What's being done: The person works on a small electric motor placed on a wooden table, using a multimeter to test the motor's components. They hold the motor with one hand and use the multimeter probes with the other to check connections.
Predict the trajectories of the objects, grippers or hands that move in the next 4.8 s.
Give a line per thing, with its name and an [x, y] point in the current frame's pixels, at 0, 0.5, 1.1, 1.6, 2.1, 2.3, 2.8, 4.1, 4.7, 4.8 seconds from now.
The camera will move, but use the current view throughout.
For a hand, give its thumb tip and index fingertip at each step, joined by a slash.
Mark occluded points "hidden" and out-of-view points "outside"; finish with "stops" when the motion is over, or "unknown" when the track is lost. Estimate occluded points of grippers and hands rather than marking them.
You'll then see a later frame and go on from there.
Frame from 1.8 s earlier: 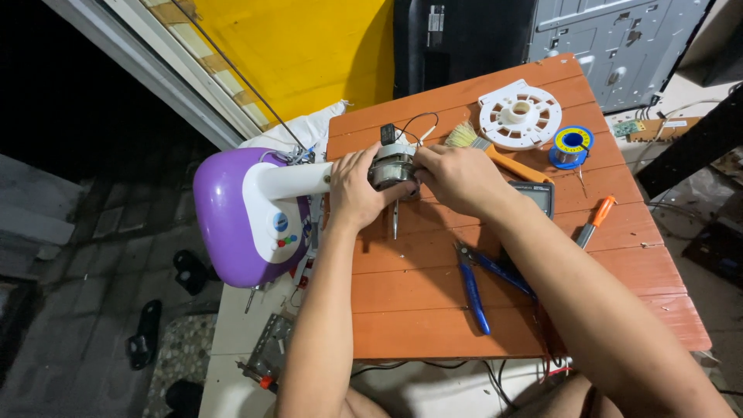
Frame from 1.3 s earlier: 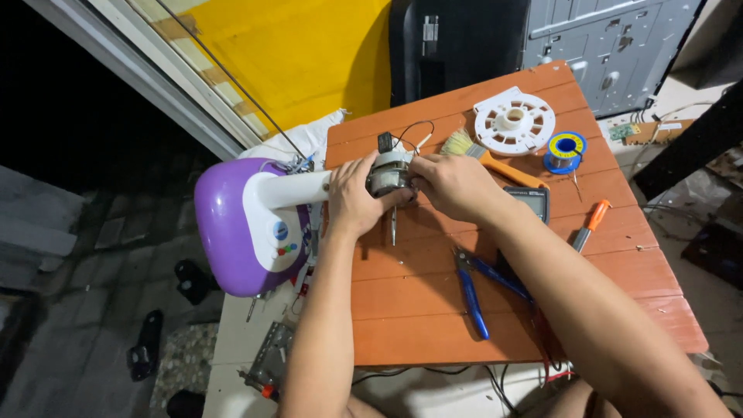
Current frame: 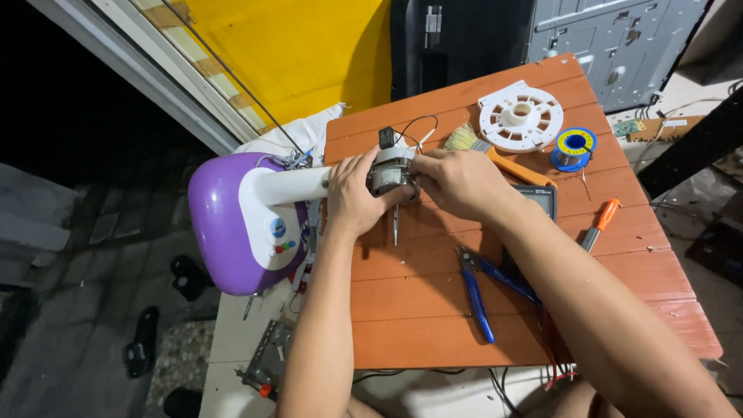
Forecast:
purple and white desk fan with exposed motor: [282, 188] [278, 189] [278, 188] [280, 187] [279, 189] [280, 188] [284, 188] [270, 195] [298, 194] [297, 194]
flat metal cutter blade: hidden hidden hidden [445, 206] hidden hidden hidden [436, 158] [470, 127] [467, 127]
left hand: [412, 196]/[377, 147] [413, 193]/[376, 147] [414, 196]/[376, 147] [408, 191]/[378, 146] [408, 194]/[376, 147] [410, 201]/[376, 147] [409, 200]/[374, 146] [400, 183]/[373, 143] [391, 178]/[369, 157] [401, 186]/[367, 157]
right hand: [419, 180]/[420, 176] [423, 181]/[424, 181] [424, 185]/[430, 182] [423, 186]/[430, 187] [425, 180]/[431, 174] [422, 180]/[427, 177] [416, 188]/[421, 185] [439, 141]/[443, 138] [490, 103]/[488, 110] [486, 103]/[487, 114]

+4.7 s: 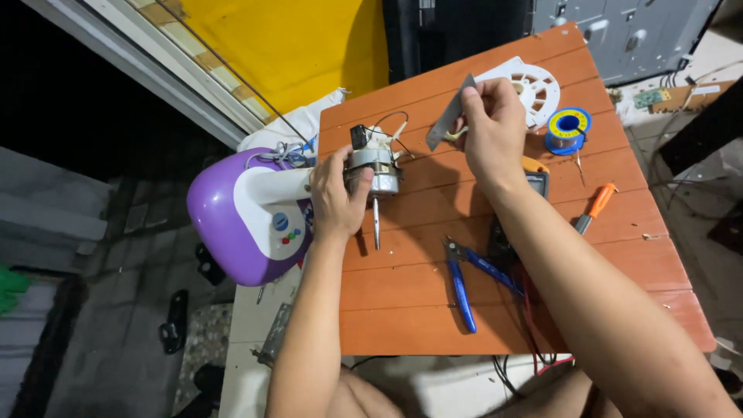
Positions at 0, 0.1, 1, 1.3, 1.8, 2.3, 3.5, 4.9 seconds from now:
purple and white desk fan with exposed motor: [281, 189] [281, 189] [266, 187] [260, 188] [261, 190] [259, 207] [237, 219] [240, 219]
flat metal cutter blade: [450, 113] [446, 113] [459, 132] [439, 149] [435, 145] [442, 139] hidden hidden
left hand: [372, 170]/[352, 148] [385, 176]/[350, 149] [388, 201]/[357, 145] [390, 196]/[358, 141] [390, 195]/[359, 141] [393, 189]/[359, 144] [358, 163]/[335, 190] [349, 150]/[327, 184]
right hand: [469, 87]/[469, 95] [465, 87]/[466, 99] [452, 98]/[452, 109] [427, 132]/[427, 130] [422, 134]/[426, 136] [435, 125]/[435, 128] [386, 129]/[384, 131] [363, 149]/[372, 157]

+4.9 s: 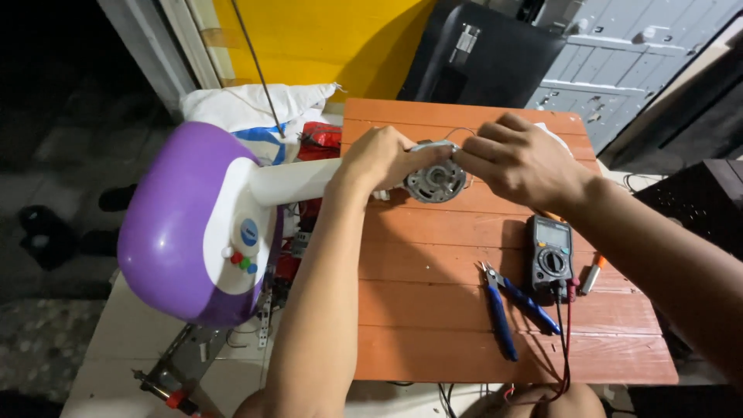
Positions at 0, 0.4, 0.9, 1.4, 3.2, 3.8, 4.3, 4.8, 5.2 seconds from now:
purple and white desk fan with exposed motor: [269, 187] [270, 189] [270, 186] [272, 187] hidden hidden [306, 172] [320, 158] [323, 155]
right hand: [474, 154]/[465, 165] [475, 157]/[471, 171] [481, 185]/[471, 188] [481, 178]/[478, 184] unknown

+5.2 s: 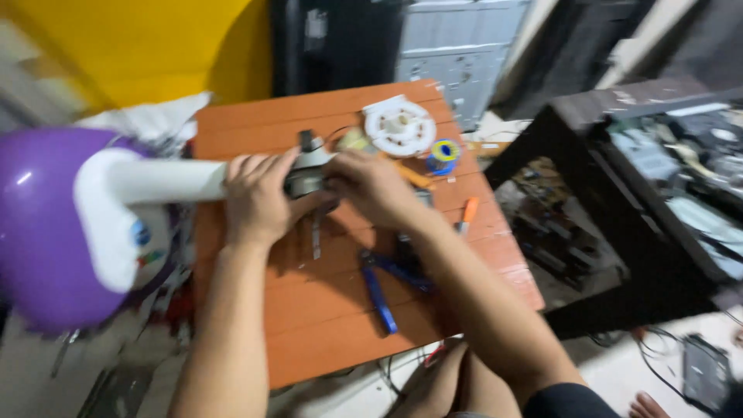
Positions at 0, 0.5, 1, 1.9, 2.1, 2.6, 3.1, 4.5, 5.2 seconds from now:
right hand: [325, 179]/[323, 173] [350, 157]/[344, 142] [346, 159]/[338, 149] [329, 183]/[323, 175] [328, 184]/[323, 176] [326, 188]/[319, 181] [326, 184]/[323, 179] [325, 184]/[321, 183] [315, 189]/[321, 196]

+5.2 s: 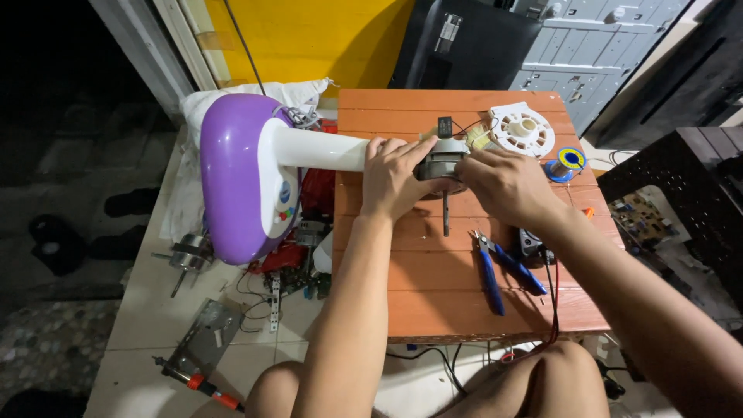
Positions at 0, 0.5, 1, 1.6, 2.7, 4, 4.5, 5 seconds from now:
right hand: [464, 170]/[466, 178] [462, 160]/[467, 171] [469, 172]/[467, 181] [458, 166]/[456, 162] [467, 168]/[466, 160] [464, 163]/[463, 160] stops

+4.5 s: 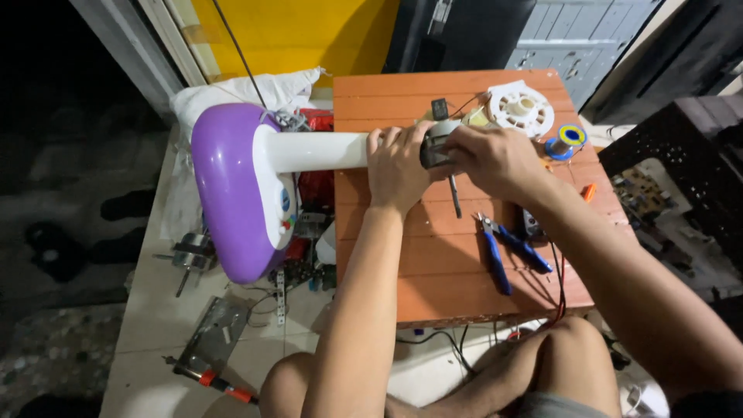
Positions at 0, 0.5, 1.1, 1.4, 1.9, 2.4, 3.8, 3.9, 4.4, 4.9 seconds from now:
right hand: [450, 155]/[453, 149] [452, 149]/[458, 146] [453, 149]/[453, 142] [452, 146]/[454, 143] [469, 145]/[468, 140] [454, 149]/[459, 146] [481, 119]/[481, 110] [478, 129]/[479, 121] [460, 150]/[463, 146] [468, 149]/[471, 145]

